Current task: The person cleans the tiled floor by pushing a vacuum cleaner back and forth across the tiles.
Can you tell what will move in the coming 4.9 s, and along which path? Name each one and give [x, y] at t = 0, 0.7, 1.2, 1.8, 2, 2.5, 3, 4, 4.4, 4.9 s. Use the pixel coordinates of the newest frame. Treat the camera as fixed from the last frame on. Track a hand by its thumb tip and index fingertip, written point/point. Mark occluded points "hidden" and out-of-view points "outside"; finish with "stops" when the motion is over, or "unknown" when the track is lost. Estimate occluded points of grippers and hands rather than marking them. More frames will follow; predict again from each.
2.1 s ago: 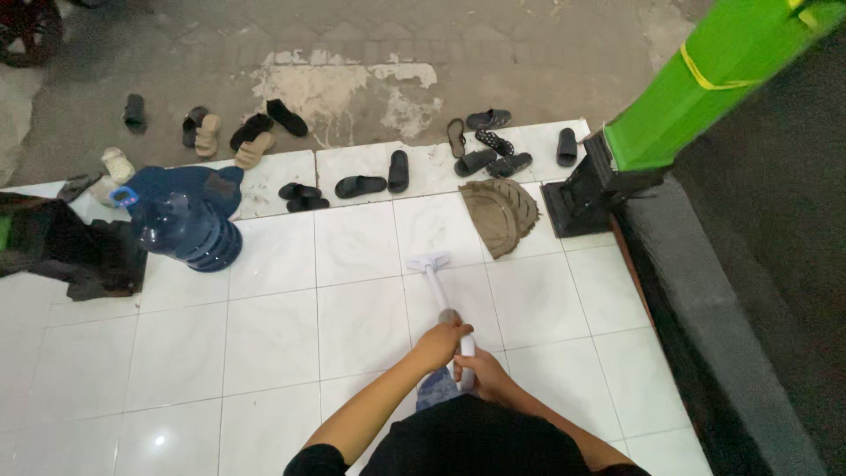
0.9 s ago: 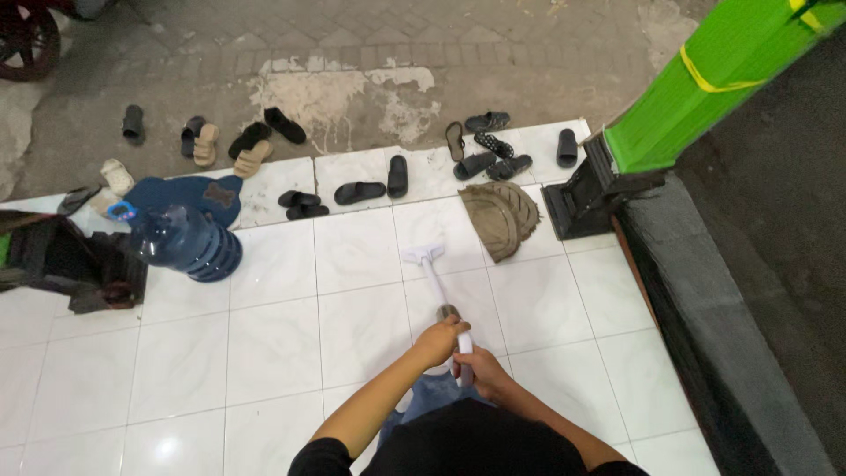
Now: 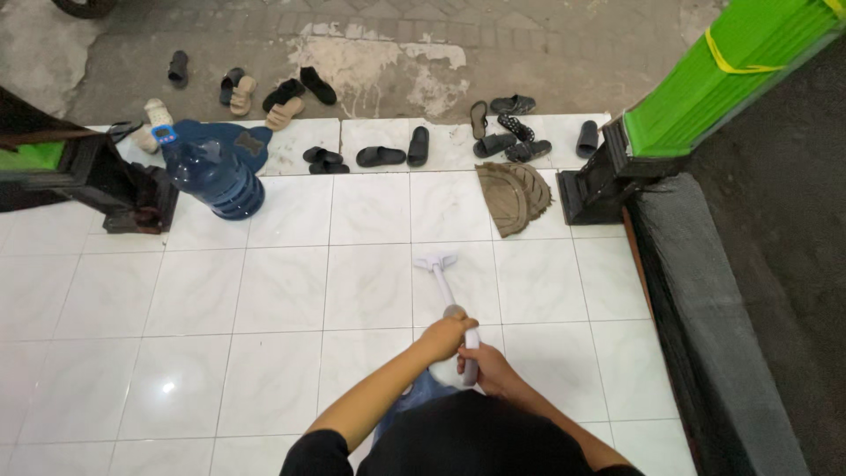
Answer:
white stick vacuum cleaner: [453, 311] [455, 360] [449, 405] [452, 474] outside outside outside outside outside outside
left hand: [464, 339]/[477, 323] [467, 386]/[478, 370] [462, 440]/[476, 417] outside outside outside outside outside outside outside
right hand: [459, 348]/[457, 349] [463, 399]/[459, 399] [461, 451]/[457, 451] outside outside outside outside outside outside outside

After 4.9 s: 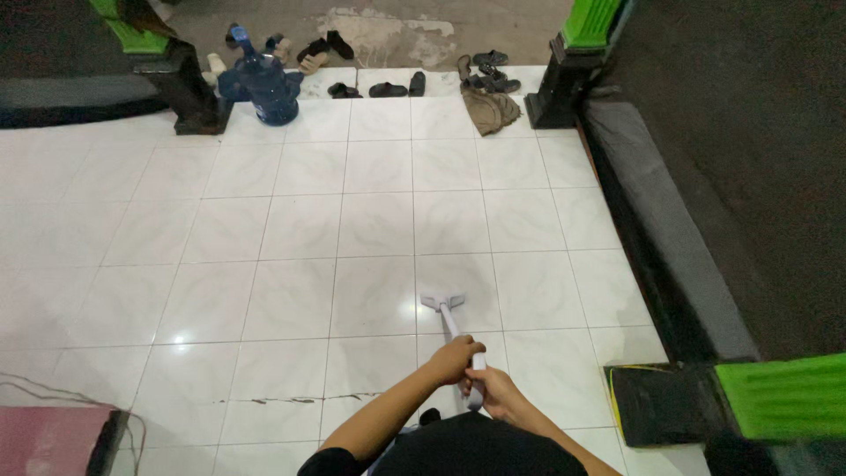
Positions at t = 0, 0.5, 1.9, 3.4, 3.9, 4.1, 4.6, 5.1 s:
white stick vacuum cleaner: [459, 338] [467, 398] outside outside outside outside outside [536, 438]
left hand: [470, 371]/[482, 350] [487, 431]/[498, 410] outside outside outside outside outside [549, 468]/[561, 455]
right hand: [467, 369]/[464, 370] [482, 434]/[475, 435] outside outside outside outside outside outside

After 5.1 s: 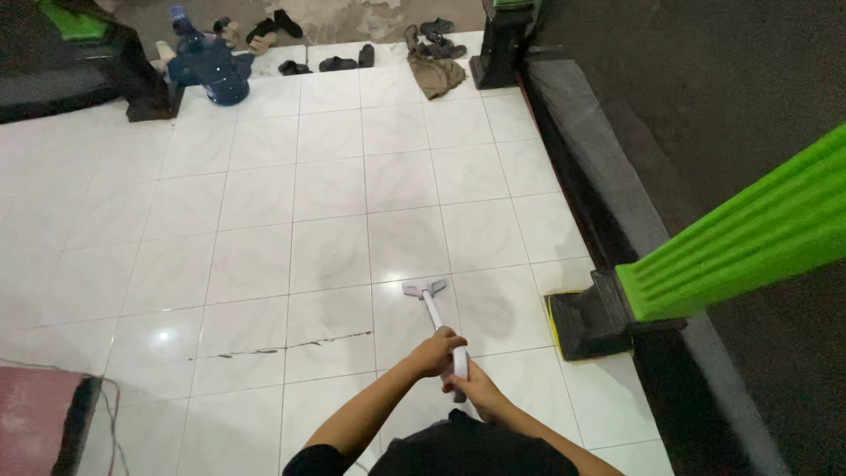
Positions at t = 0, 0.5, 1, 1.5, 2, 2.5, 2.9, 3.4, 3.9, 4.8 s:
white stick vacuum cleaner: [443, 331] [440, 306] [426, 259] [414, 228] [415, 198] [416, 156] [417, 139] [406, 107] [399, 91] [400, 38]
left hand: [455, 355]/[466, 343] [448, 331]/[460, 318] [436, 282]/[446, 271] [422, 251]/[435, 241] [422, 220]/[433, 212] [422, 178]/[433, 170] [426, 159]/[434, 152] [413, 128]/[422, 121] [405, 111]/[415, 103] [406, 53]/[415, 46]
right hand: [450, 376]/[446, 364] [445, 347]/[443, 337] [430, 296]/[429, 291] [419, 265]/[418, 262] [416, 231]/[417, 228] [418, 183]/[417, 180] [422, 162]/[422, 162] [408, 127]/[407, 126] [400, 110]/[400, 111] [403, 49]/[402, 51]

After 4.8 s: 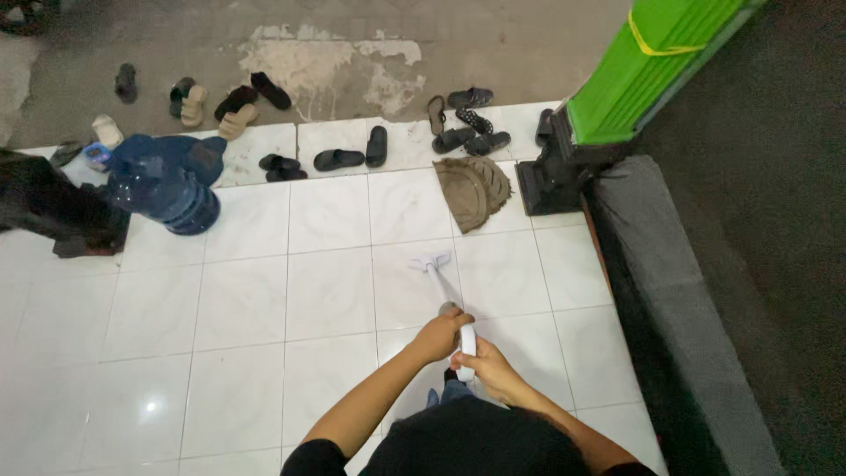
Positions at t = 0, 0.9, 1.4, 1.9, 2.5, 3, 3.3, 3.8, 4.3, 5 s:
white stick vacuum cleaner: [448, 309] [429, 212] [422, 196] [434, 236] [433, 288] [421, 344] [416, 384] [423, 426] outside outside
left hand: [457, 334]/[472, 319] [434, 243]/[447, 227] [426, 228]/[439, 212] [440, 265]/[453, 253] [442, 320]/[456, 304] [429, 381]/[443, 361] [430, 419]/[442, 403] [434, 468]/[449, 445] outside outside
right hand: [457, 355]/[454, 347] [433, 255]/[433, 251] [422, 238]/[423, 234] [440, 280]/[439, 274] [442, 332]/[442, 329] [426, 393]/[426, 393] [424, 436]/[425, 432] outside outside outside

